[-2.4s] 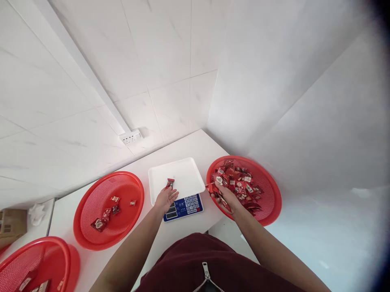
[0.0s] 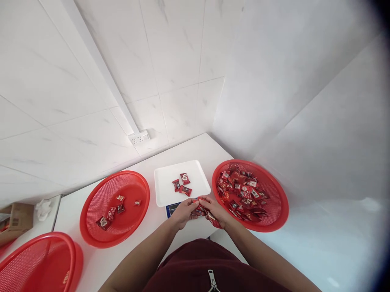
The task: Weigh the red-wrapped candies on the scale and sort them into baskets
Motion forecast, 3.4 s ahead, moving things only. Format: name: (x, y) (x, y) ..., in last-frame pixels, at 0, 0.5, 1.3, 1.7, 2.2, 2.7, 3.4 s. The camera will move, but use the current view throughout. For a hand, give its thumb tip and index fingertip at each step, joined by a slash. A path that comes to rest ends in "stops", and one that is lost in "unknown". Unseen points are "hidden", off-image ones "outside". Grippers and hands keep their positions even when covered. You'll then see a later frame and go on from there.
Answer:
flat red candy packet with round logo: hidden (182, 202) (169, 196) stops
flat red candy packet with round logo: hidden (197, 208) (202, 215) (205, 210) (170, 188) (170, 182) (172, 182)
handful of red wrapped candies: (208, 214) (210, 226) (217, 234) (223, 226) (221, 238) (230, 258) (207, 227)
left hand: (201, 202)/(200, 204) (178, 198)/(177, 200) (181, 202)/(178, 196) (200, 206)/(197, 211) (172, 192)/(164, 185) (190, 191)/(183, 176) (210, 236)/(212, 242)
right hand: (197, 199)/(199, 200) (197, 206)/(198, 205) (199, 216)/(199, 209) (203, 218)/(199, 206) (206, 222)/(205, 217) (213, 233)/(212, 229) (200, 203)/(201, 205)

